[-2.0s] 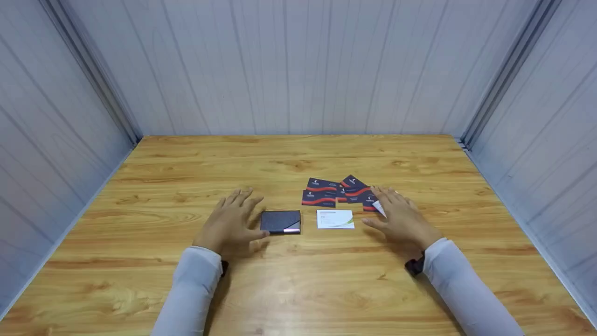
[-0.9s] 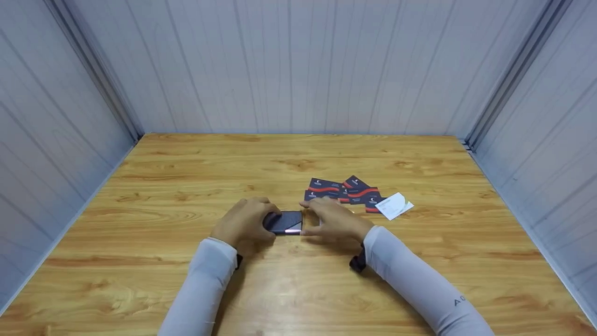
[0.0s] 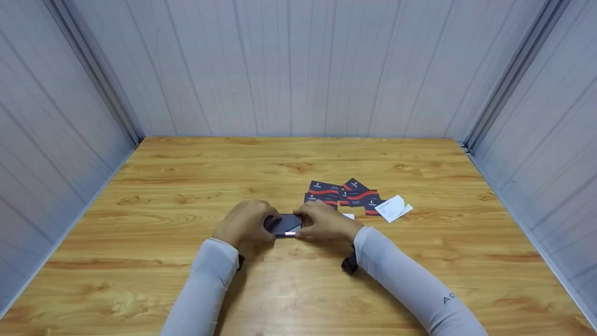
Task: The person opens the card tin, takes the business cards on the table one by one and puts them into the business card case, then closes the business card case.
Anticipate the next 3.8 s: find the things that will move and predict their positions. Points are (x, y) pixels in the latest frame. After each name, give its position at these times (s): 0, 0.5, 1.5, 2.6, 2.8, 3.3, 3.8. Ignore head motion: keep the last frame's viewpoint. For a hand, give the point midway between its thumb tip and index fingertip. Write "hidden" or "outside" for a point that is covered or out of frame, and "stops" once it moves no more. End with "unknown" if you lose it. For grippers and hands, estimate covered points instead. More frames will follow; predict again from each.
left hand: (274, 227) (272, 227) (266, 206) (269, 197) (270, 200) (270, 207) (274, 217)
right hand: (291, 222) (291, 222) (300, 223) (298, 238) stops

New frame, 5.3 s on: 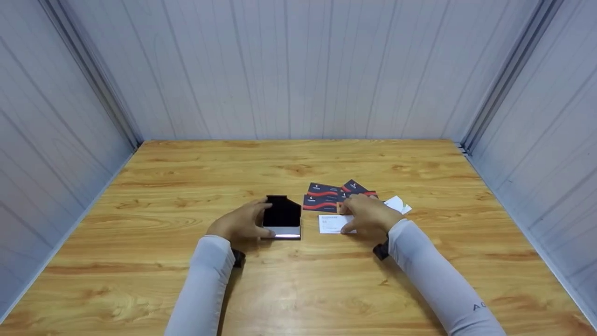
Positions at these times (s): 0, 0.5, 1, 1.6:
white business card: (338, 224) (337, 226) (336, 223) (326, 211)
right hand: (337, 222) (339, 225) (334, 222) (326, 201)

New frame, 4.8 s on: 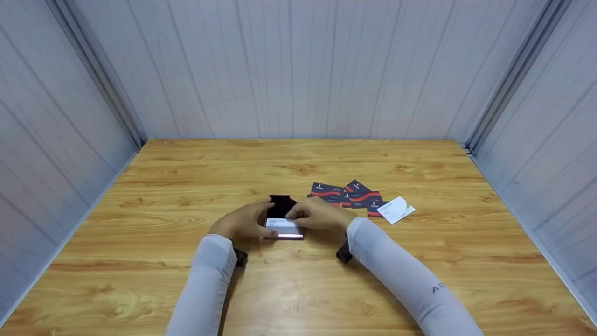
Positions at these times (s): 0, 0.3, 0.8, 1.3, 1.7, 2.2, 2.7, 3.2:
right hand: (287, 219) (302, 207) (328, 198) (329, 189) (326, 189) (326, 190) (325, 180) (322, 174)

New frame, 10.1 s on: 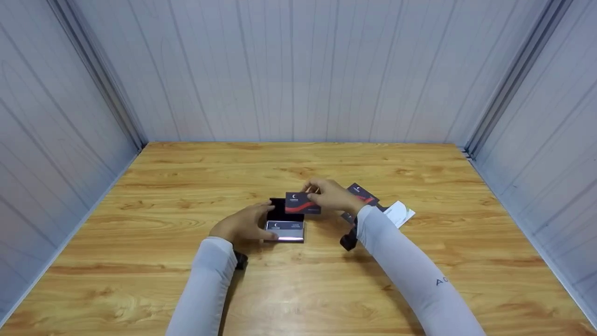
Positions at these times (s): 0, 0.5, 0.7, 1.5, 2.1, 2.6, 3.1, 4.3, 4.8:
dark business card with red stripe: (303, 203) (289, 211) (286, 213) (284, 220) (285, 226) stops
right hand: (301, 193) (290, 201) (288, 203) (284, 211) (284, 220) (284, 223) (284, 222) (363, 202) (389, 208)

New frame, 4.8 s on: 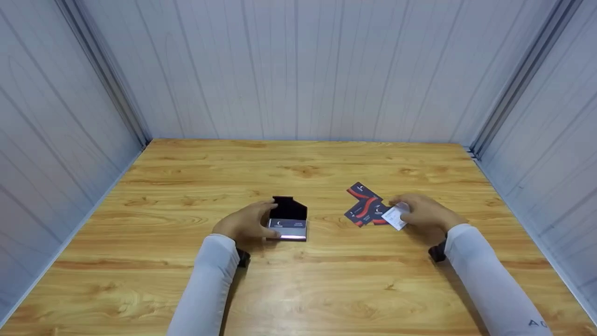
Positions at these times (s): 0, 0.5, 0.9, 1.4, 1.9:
right hand: (393, 208) (398, 216) (399, 216) (402, 217) (399, 212)

